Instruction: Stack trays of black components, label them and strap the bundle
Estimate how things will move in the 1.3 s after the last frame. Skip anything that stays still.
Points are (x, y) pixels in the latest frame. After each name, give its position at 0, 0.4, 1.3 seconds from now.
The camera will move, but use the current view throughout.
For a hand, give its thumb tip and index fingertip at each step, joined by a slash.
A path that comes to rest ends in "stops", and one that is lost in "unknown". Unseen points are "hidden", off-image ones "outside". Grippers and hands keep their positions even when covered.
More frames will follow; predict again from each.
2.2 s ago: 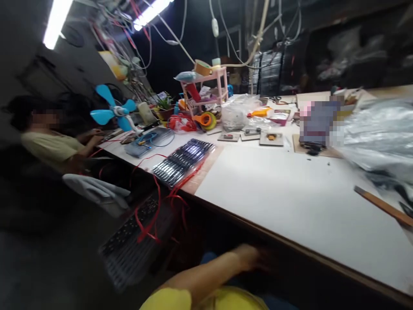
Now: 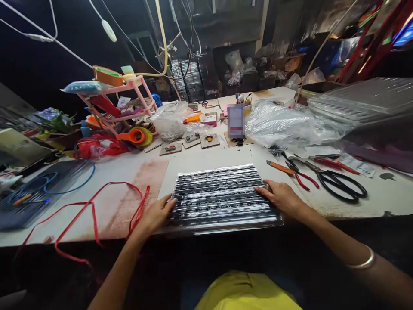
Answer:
right hand: (256, 187)/(260, 187) (260, 198)/(256, 185) (266, 190)/(260, 177)

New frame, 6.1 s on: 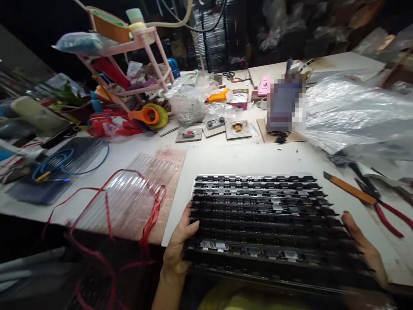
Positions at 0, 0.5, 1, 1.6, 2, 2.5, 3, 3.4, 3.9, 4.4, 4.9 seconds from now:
clear tray of black components: (268, 228) (264, 224) (257, 222) (252, 216) (251, 216) (255, 213) (260, 216) (257, 215) (251, 210) (253, 202) (254, 202)
left hand: (200, 219)/(194, 195) (187, 211)/(196, 193) (188, 221)/(193, 197) (186, 221)/(180, 201) (186, 222)/(179, 201) (191, 223)/(185, 198) (194, 225)/(189, 196) (193, 223)/(194, 196) (191, 219)/(189, 197) (186, 218)/(183, 197) (187, 218)/(184, 198)
right hand: (341, 213)/(323, 207) (335, 222)/(331, 213) (335, 218)/(321, 211) (329, 213)/(323, 204) (328, 212)/(328, 205) (328, 215)/(323, 206) (343, 224)/(327, 209) (332, 224)/(315, 209) (327, 215)/(313, 210) (329, 216)/(326, 202) (329, 218)/(328, 205)

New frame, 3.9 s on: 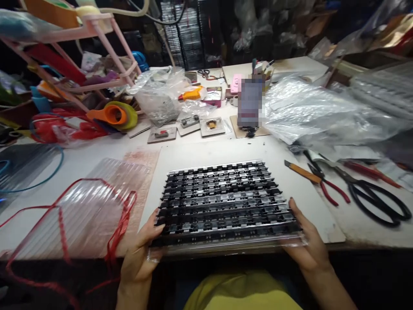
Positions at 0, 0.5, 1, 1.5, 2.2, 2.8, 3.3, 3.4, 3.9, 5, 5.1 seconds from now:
clear tray of black components: (223, 204) (224, 196) (225, 196) (226, 195) (232, 198) (231, 198) (228, 194) (227, 193) (222, 191) stops
left hand: (163, 222)/(162, 200) (157, 222)/(155, 201) (159, 221)/(157, 201) (162, 221)/(160, 200) (165, 227)/(162, 199) (167, 230)/(166, 201) (166, 224)/(162, 199) (165, 222)/(161, 198) (159, 217)/(158, 199) (154, 224)/(155, 202) (153, 223)/(157, 205)
right hand: (285, 199)/(274, 196) (288, 199)/(284, 187) (288, 201)/(285, 190) (291, 200)/(282, 192) (294, 206)/(287, 192) (301, 204)/(288, 191) (296, 201)/(285, 191) (295, 200)/(285, 191) (298, 201)/(285, 190) (301, 208)/(288, 197) (303, 207)/(290, 204)

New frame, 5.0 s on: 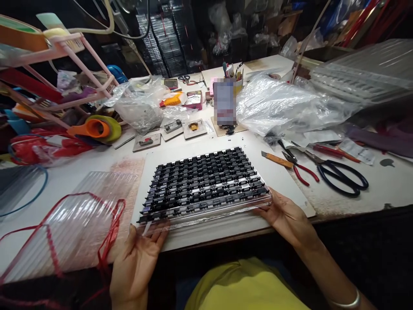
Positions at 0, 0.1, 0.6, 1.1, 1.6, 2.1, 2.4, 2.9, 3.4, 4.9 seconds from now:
clear tray of black components: (202, 185) (202, 185) (202, 184) (199, 182) (202, 183) (207, 181) (208, 182) (193, 205) (191, 218) (195, 196)
left hand: (141, 227)/(140, 206) (140, 226)/(141, 208) (138, 228)/(141, 212) (134, 225)/(138, 213) (129, 221)/(140, 206) (133, 220)/(142, 216) (134, 221)/(142, 214) (147, 235)/(142, 222) (149, 208)/(147, 193) (129, 202)/(127, 189)
right hand: (270, 191)/(258, 184) (271, 190)/(259, 189) (275, 190)/(260, 195) (277, 184)/(259, 190) (279, 185)/(263, 189) (279, 186)/(267, 189) (275, 195)/(268, 199) (235, 241)/(244, 263) (232, 226)/(224, 223) (253, 177)/(246, 166)

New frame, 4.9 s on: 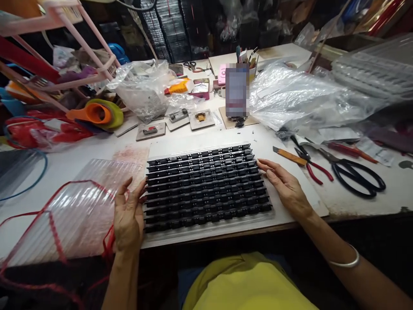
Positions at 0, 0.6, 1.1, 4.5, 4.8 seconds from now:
clear tray of black components: (205, 189) (211, 187) (207, 191) (215, 195) (215, 195)
white paper label sheet: hidden hidden hidden (374, 192) (327, 199)
left hand: (135, 192)/(132, 178) (131, 192)/(124, 179) (141, 187)/(141, 177) (305, 202)/(303, 200) (305, 181)/(320, 190)
right hand: (268, 172)/(260, 160) (271, 176)/(264, 161) (256, 179)/(253, 162) (389, 184)/(349, 190) (355, 189)/(341, 192)

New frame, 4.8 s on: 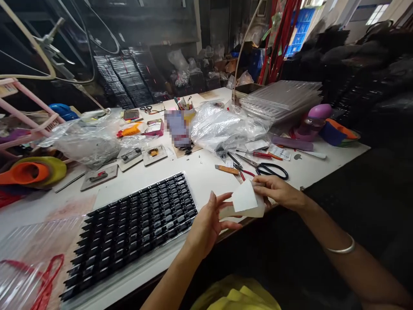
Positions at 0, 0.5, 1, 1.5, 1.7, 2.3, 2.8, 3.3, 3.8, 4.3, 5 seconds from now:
large black-handled scissors: (266, 169) (266, 169) (266, 171) (287, 162) (301, 209) (262, 234) (262, 227) (276, 202) (268, 174) (265, 164) (265, 164)
white paper label sheet: (247, 200) (249, 196) (245, 197) (237, 186) (232, 178) (238, 181) (241, 177) (243, 188) (249, 158) (235, 155) (237, 154)
small cut paper label: hidden hidden hidden hidden hidden hidden (225, 185) (216, 185) (221, 199) (215, 201) (211, 191)
left hand: (215, 192)/(234, 195) (232, 199)/(234, 198) (232, 190)/(231, 190) (224, 183)/(216, 184) (220, 182)/(214, 182) (227, 183)/(222, 185) (227, 181)/(223, 184) (216, 182)/(214, 184) (221, 196)/(223, 196) (212, 199)/(214, 193) (209, 187)/(209, 185)
right hand: (251, 188)/(251, 192) (255, 185)/(257, 190) (273, 174)/(269, 168) (286, 170)/(287, 165) (315, 224)/(280, 208) (256, 232)/(249, 245) (255, 217)/(248, 238) (274, 209)/(288, 216) (263, 175)/(270, 175) (244, 164)/(243, 168) (247, 140)/(246, 142)

